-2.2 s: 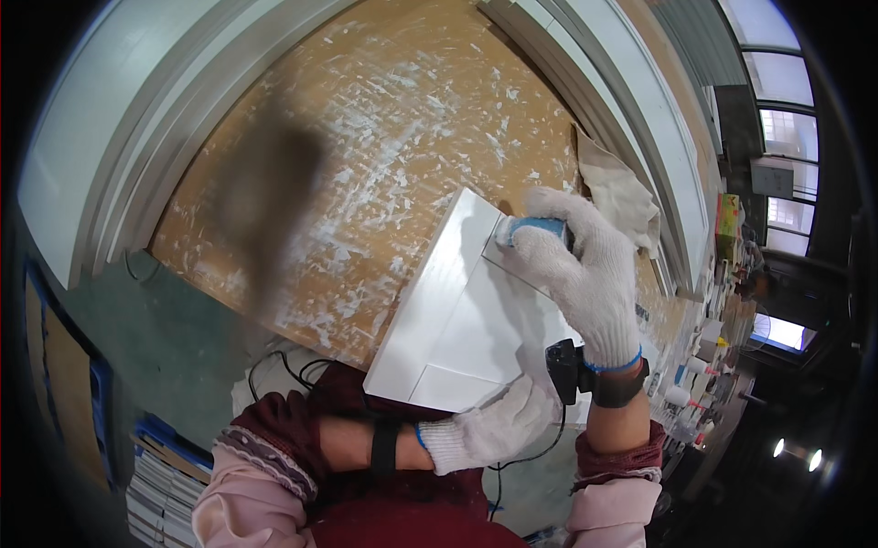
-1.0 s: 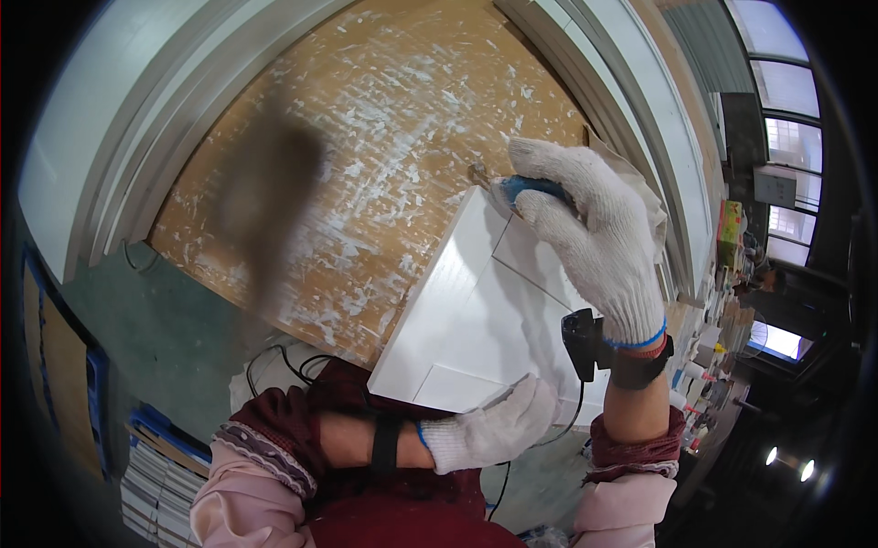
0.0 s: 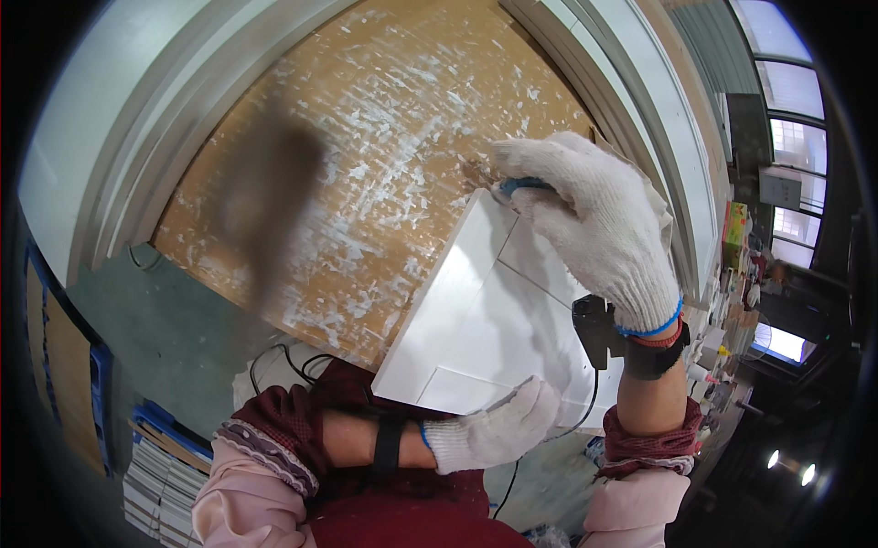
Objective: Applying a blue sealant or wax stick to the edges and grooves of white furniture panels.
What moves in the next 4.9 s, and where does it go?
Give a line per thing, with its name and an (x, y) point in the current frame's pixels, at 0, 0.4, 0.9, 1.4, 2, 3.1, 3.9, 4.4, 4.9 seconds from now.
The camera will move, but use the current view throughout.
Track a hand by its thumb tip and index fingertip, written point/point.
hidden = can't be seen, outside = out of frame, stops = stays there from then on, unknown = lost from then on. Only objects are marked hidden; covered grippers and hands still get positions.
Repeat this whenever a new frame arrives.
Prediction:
blue wax stick: (521, 186) (530, 182) (543, 191) (580, 220) (558, 235) (523, 250) (540, 278) (550, 294) (545, 294)
left hand: (521, 418)/(548, 395) (521, 417)/(547, 396) (528, 418)/(552, 399) (534, 419)/(548, 401) (527, 421)/(548, 404) (534, 419)/(548, 400) (538, 423)/(557, 400) (535, 420)/(560, 401) (528, 421)/(551, 402)
right hand: (527, 192)/(506, 160) (525, 191)/(506, 162) (548, 196)/(535, 170) (577, 229)/(577, 190) (547, 252)/(559, 203) (506, 276)/(520, 229) (523, 294)/(542, 237) (531, 307)/(545, 252) (527, 307)/(542, 252)

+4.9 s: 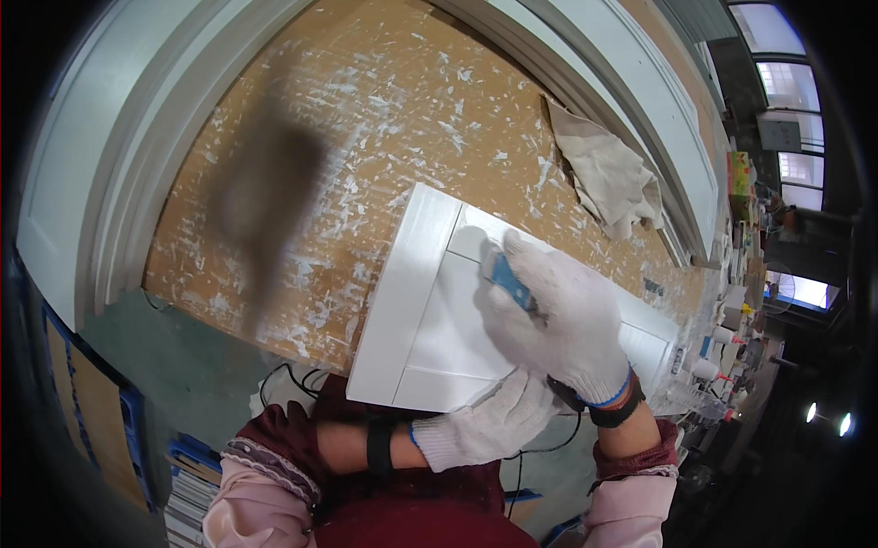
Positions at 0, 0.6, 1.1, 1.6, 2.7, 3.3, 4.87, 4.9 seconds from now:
blue wax stick: (509, 278) (522, 285) (594, 315) (596, 320) (653, 342) (674, 366) (646, 388) (647, 388)
white panel with two holes: (565, 325) (570, 332) (568, 327) (577, 347) (573, 345) (556, 341) (570, 345) (570, 345)
left hand: (531, 411)/(551, 389) (527, 414)/(542, 391) (530, 406)/(539, 394) (525, 396)/(539, 390) (491, 398)/(516, 385) (478, 408)/(499, 390) (343, 385)/(309, 311) (344, 386)/(312, 311)
right hand: (493, 294)/(498, 235) (508, 304)/(522, 248) (580, 327)/(599, 290) (583, 325)/(602, 292) (647, 344)/(661, 327) (671, 364)/(680, 353) (637, 388)/(650, 371) (640, 387)/(654, 371)

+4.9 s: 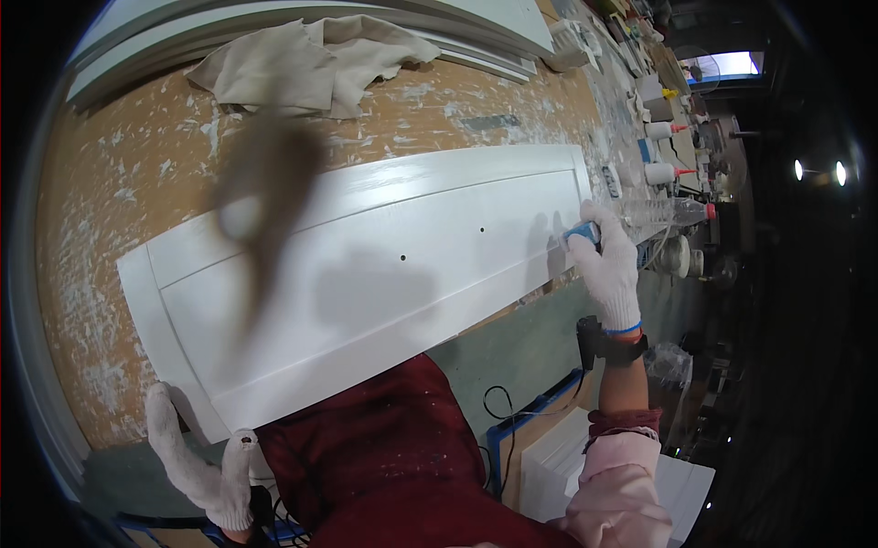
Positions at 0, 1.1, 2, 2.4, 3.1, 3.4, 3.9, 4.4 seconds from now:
blue wax stick: (582, 234) (496, 271) (338, 337) (275, 357) (247, 354) (313, 331) (237, 365) (532, 263)
left hand: (226, 432)/(153, 396) (230, 427)/(163, 393) (254, 424)/(180, 383) (262, 417)/(183, 385) (268, 416)/(181, 387) (268, 417)/(179, 384) (259, 418)/(183, 383) (247, 430)/(165, 401)
right hand: (570, 238)/(579, 210) (487, 278)/(492, 237) (333, 348)/(317, 304) (272, 371)/(248, 323) (246, 376)/(225, 325) (303, 350)/(296, 299) (237, 376)/(218, 339) (517, 269)/(520, 241)

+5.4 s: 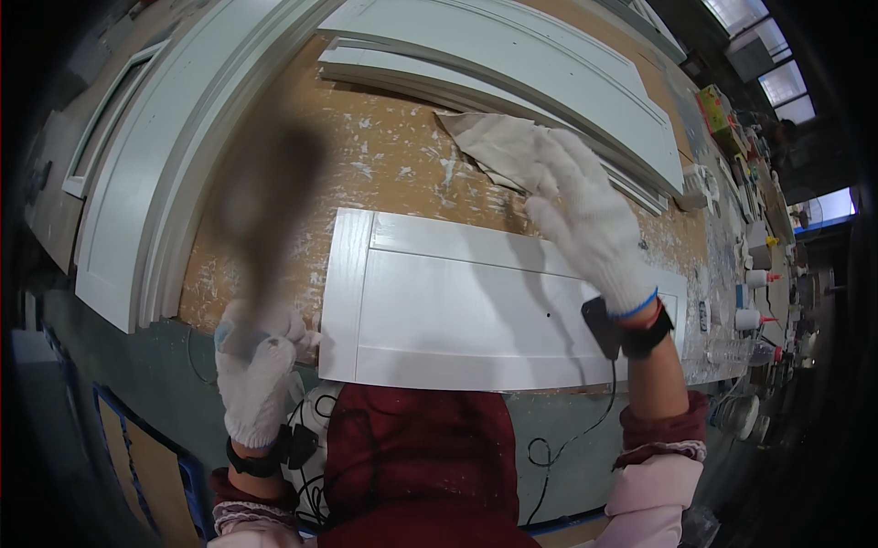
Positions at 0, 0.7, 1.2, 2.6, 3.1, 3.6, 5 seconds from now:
blue wax stick: (239, 338) (335, 271) (345, 263) (377, 262) (370, 255) stops
beige wiping cloth: (508, 148) (492, 178) (440, 367) (401, 386) (406, 374) (422, 369) (379, 402)
left hand: (275, 341)/(270, 317) (350, 294)/(328, 272) (355, 287)/(338, 265) (369, 286)/(357, 256) stops
right hand: (534, 202)/(543, 134) (476, 170)/(484, 156) (422, 358)/(429, 340) (381, 354)/(393, 345) (385, 346)/(394, 327) (408, 320)/(420, 302) (351, 387)/(350, 369)

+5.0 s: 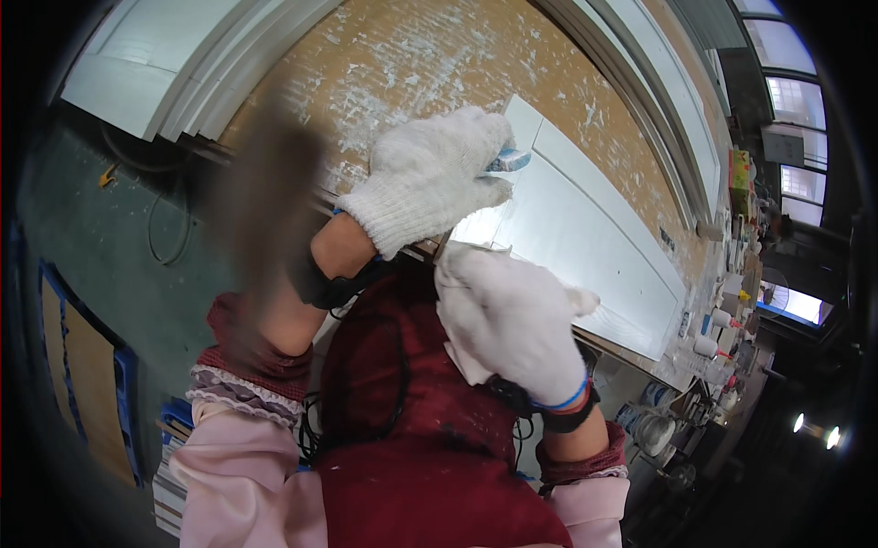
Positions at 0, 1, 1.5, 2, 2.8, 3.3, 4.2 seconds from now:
blue wax stick: (509, 160) (450, 189) (425, 182) (420, 173) (469, 180) (347, 109) hidden
beige wiping cloth: (477, 312) (569, 206) (548, 186) (526, 180) (615, 215) (610, 352) (604, 374)
left hand: (494, 184)/(488, 147) (457, 203)/(468, 175) (451, 198)/(452, 164) (445, 195)/(447, 161) (468, 203)/(475, 160) (362, 117)/(365, 76) unknown
right hand: (450, 290)/(451, 268) (570, 141)/(554, 134) (516, 135)/(514, 135) (521, 110)/(520, 115) (627, 162)/(615, 163) (615, 328)/(606, 312) (626, 355)/(625, 351)

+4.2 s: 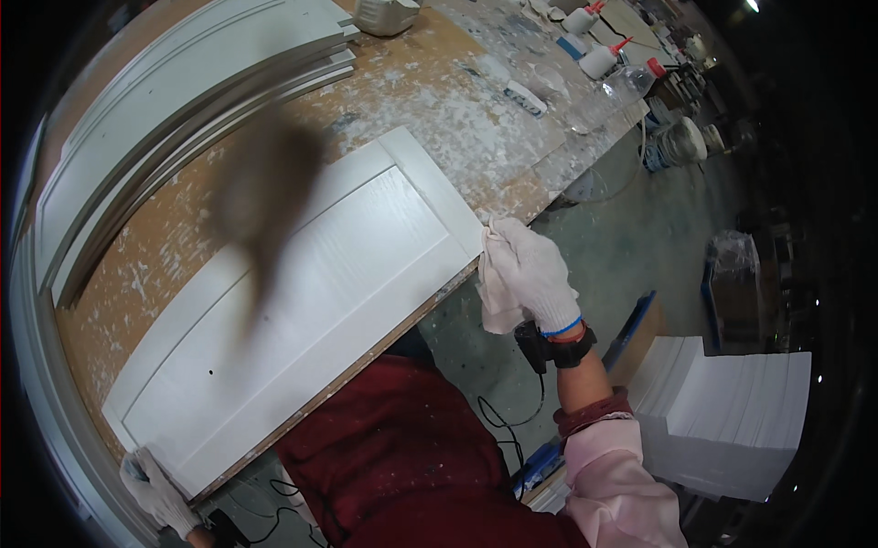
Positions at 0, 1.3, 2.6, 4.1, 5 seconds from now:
blue wax stick: hidden (140, 470) (150, 486) (147, 475) (255, 418)
beige wiping cloth: (498, 281) (501, 276) (414, 168) (428, 193) (512, 129)
right hand: (492, 237)/(493, 227) (485, 243)/(486, 230) (384, 142)/(387, 131) (398, 159)/(404, 150) (301, 418)/(265, 355)

